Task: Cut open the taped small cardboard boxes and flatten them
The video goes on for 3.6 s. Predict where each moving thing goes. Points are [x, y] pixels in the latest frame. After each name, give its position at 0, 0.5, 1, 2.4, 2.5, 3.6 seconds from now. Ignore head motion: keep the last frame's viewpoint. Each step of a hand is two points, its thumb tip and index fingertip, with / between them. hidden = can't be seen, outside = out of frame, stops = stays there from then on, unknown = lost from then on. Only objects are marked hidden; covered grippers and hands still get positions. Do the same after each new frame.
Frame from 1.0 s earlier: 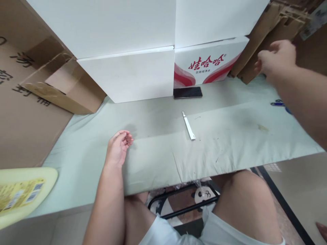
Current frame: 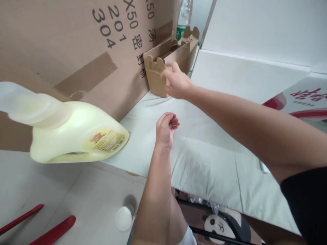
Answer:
small taped cardboard box: [163, 69] [175, 79] [244, 153] [228, 151] [228, 151] [252, 127]
left hand: [173, 115]/[174, 117] [154, 117]/[154, 120] [204, 113]/[201, 110] [226, 127]/[217, 116] [225, 129]/[219, 121] [224, 135]/[227, 148]
right hand: [166, 87]/[161, 79] [187, 94]/[181, 94] [324, 195]/[320, 201] [287, 172]/[274, 166] [284, 171]/[271, 169] [311, 186]/outside

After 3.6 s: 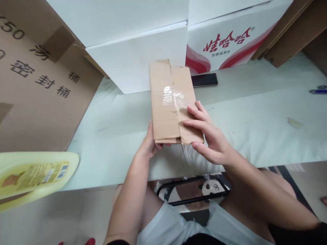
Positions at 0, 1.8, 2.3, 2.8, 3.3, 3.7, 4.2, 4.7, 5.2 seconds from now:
small taped cardboard box: [174, 103] [186, 120] [181, 119] [181, 119] [181, 120] [181, 120] [183, 119] [182, 119] [185, 120]
silver utility knife: hidden [228, 122] [212, 133] [207, 133] [215, 137] [212, 135] [219, 136] [218, 138] [238, 104]
left hand: [158, 121]/[171, 129] [195, 157]/[187, 131] [195, 157]/[187, 131] [194, 157]/[187, 132] [195, 157]/[187, 132] [194, 156]/[186, 132] [193, 156]/[186, 131] [193, 156]/[185, 131] [188, 158]/[176, 127]
right hand: [190, 145]/[183, 120] [234, 129]/[218, 116] [200, 130]/[200, 127] [198, 131]/[198, 131] [204, 135]/[203, 135] [203, 134]/[203, 134] [208, 134]/[208, 135] [208, 134]/[206, 138] [223, 107]/[224, 99]

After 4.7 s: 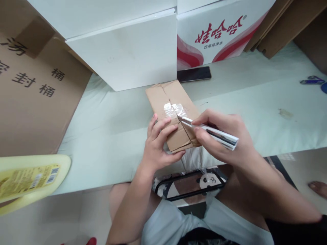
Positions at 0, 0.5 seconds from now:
silver utility knife: [209, 132] [231, 97]
left hand: [186, 152]/[177, 127] [181, 154]/[167, 123]
right hand: [199, 129]/[197, 133] [215, 100]/[216, 93]

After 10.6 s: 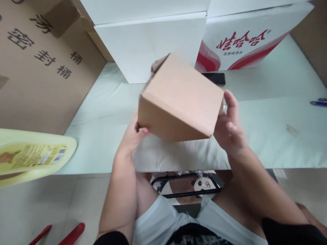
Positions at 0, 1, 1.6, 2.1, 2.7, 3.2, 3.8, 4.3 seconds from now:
small taped cardboard box with torn flap: [180, 101] [188, 121] [188, 121] [192, 121] [186, 121] stops
silver utility knife: [221, 111] [221, 111] [216, 111] [270, 115] [211, 134] [209, 134] [207, 134] [210, 136]
left hand: [147, 127]/[147, 110] [179, 140]/[185, 124] [176, 139]/[183, 123] [182, 139]/[188, 123] stops
right hand: [222, 127]/[221, 92] [209, 114]/[198, 106] [216, 119]/[215, 114] [244, 162]/[257, 99] [200, 129]/[198, 125] [199, 129]/[196, 125] [196, 129]/[192, 123] [199, 131]/[194, 128]

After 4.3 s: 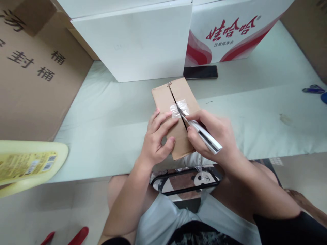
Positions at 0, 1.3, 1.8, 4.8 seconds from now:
small taped cardboard box with torn flap: [177, 117] [174, 115] [148, 108] [163, 131]
silver utility knife: [201, 132] hidden [215, 101] [215, 101]
left hand: [174, 137]/[179, 119] [162, 134]/[165, 118] [122, 115]/[128, 115] unknown

